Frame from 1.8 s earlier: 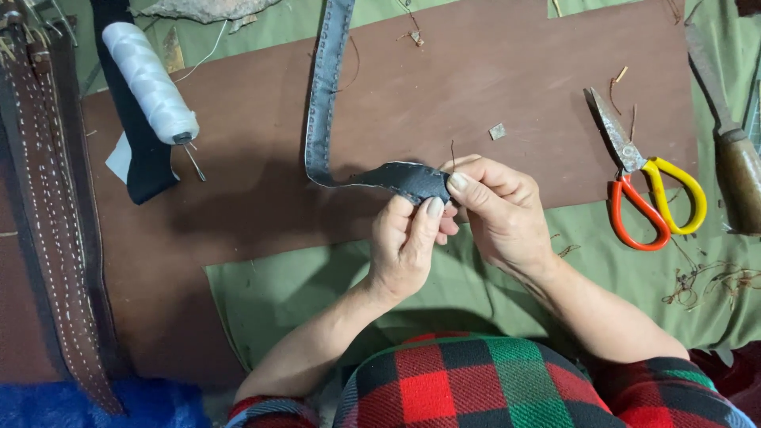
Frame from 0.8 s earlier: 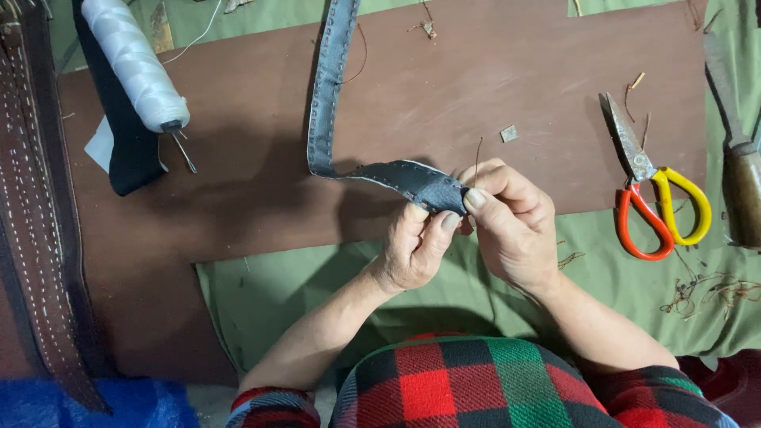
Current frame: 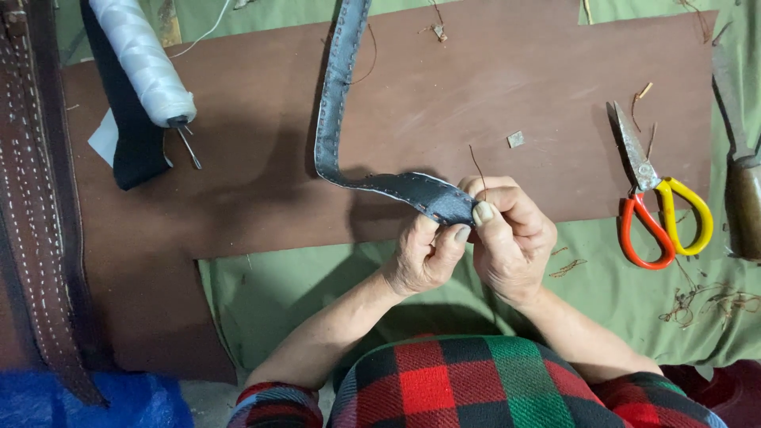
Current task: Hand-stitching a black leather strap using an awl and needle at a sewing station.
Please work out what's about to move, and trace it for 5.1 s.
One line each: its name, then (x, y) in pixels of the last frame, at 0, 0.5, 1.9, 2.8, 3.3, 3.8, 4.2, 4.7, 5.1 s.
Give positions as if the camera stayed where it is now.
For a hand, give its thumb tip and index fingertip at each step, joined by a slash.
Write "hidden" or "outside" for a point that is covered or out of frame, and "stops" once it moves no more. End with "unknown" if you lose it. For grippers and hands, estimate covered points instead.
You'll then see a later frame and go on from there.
black leather strap: (327, 162) (329, 172) (324, 165) (330, 162) (337, 169) (338, 166) (338, 169) (336, 171) (328, 178)
wooden-handled awl: hidden hidden hidden hidden hidden hidden hidden (479, 229) (475, 249)
left hand: (461, 227)/(459, 216) (464, 219)/(477, 216) (454, 212)/(467, 211) (459, 207)/(467, 238) (465, 203)/(468, 235) (471, 208)/(475, 228) (461, 203)/(473, 224) (464, 195)/(472, 224) (448, 204)/(463, 238)
right hand: (476, 206)/(471, 218) (502, 193)/(491, 207) (485, 191)/(475, 214) (484, 211)/(466, 210) (478, 218)/(460, 216) (493, 208)/(484, 220) (488, 200)/(484, 215) (492, 197)/(476, 212) (491, 245)/(455, 248)

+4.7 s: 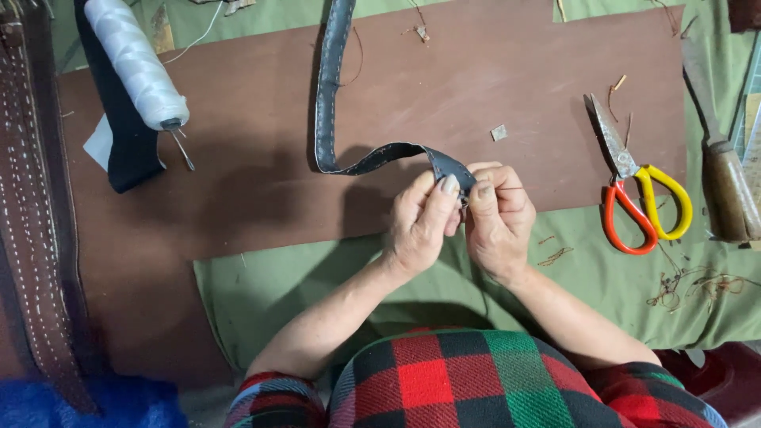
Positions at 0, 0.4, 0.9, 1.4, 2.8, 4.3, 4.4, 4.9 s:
black leather strap: (326, 159) (318, 163) (321, 172) (323, 174) (319, 175) stops
wooden-handled awl: (464, 210) (462, 231) (463, 244) (459, 258) (454, 247) (441, 267) (445, 270) (438, 288)
left hand: (448, 178)/(458, 207) (432, 183)/(449, 218) (425, 205)/(444, 231) (424, 211)/(442, 239) (422, 211)/(435, 238) (431, 221)/(453, 224) (428, 220)/(452, 230) (437, 222)/(458, 241)
right hand: (474, 178)/(461, 194) (477, 226)/(443, 231) (474, 244)/(447, 243) (477, 251)/(443, 268) (449, 249)/(443, 238) (454, 266)/(427, 262) (463, 265)/(443, 252) (483, 234)/(487, 198)

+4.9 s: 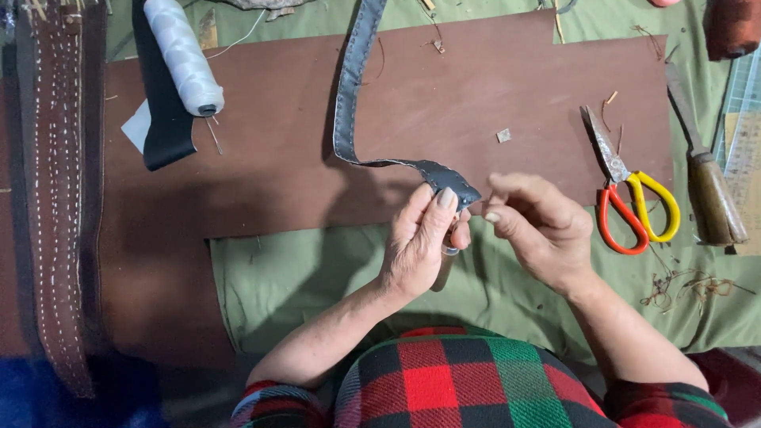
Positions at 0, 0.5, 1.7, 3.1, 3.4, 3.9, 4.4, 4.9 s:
black leather strap: (345, 150) (347, 149) (359, 151) (341, 148) (340, 148) (342, 149) (341, 133) (343, 136)
wooden-handled awl: (447, 256) (448, 256) (444, 268) (446, 240) (451, 247) (477, 215) (465, 234) (460, 235)
left hand: (449, 193)/(467, 215) (455, 193)/(469, 220) (451, 198)/(457, 229) (412, 163)/(432, 194) (411, 169)/(429, 196) (408, 163)/(447, 193) (432, 193)/(424, 185) (418, 184)/(412, 181)
right hand: (489, 212)/(494, 178) (498, 203)/(494, 201) (470, 198)/(464, 198) (461, 221)/(438, 261) (464, 227)/(446, 263) (465, 220)/(481, 210) (479, 229)/(449, 236) (459, 247)/(459, 238)

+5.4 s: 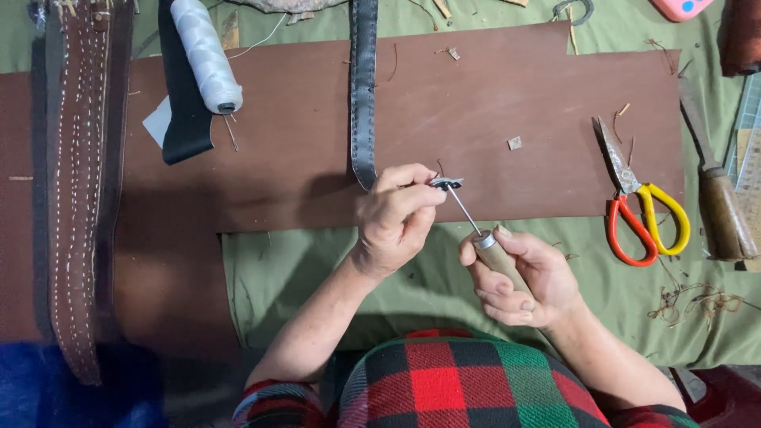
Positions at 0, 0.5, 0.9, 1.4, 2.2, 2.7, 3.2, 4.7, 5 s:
black leather strap: (363, 140) (363, 140) (362, 119) (378, 123) (382, 119) (381, 125) (393, 142) stops
wooden-handled awl: (490, 248) (482, 232) (474, 256) (482, 246) (498, 227) (483, 219) hidden hidden hidden
left hand: (433, 191)/(440, 193) (428, 177)/(443, 171) (399, 159)/(408, 147) (429, 181)/(407, 155) (438, 173)/(427, 154) (440, 179)/(430, 160) (446, 190)/(447, 182) (456, 190)/(459, 192) (461, 189)/(463, 195)
right hand: (503, 232)/(471, 256) (471, 245)/(481, 220) (486, 247)/(457, 266) (675, 389)/(673, 388) (507, 237)/(489, 191) (490, 233)/(474, 198) (471, 202)/(471, 186) (488, 204)/(477, 199) (478, 202)/(473, 213)

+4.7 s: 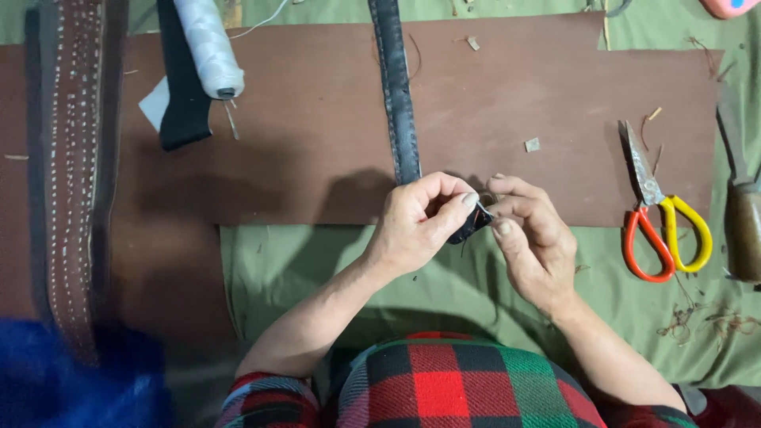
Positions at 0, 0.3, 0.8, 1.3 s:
left hand: (468, 200)/(471, 202) (474, 199)/(475, 206) (480, 200)/(481, 206) (483, 203)/(481, 210)
right hand: (502, 219)/(490, 211) (492, 214)/(485, 225) (503, 214)/(490, 225) (500, 210)/(495, 236)

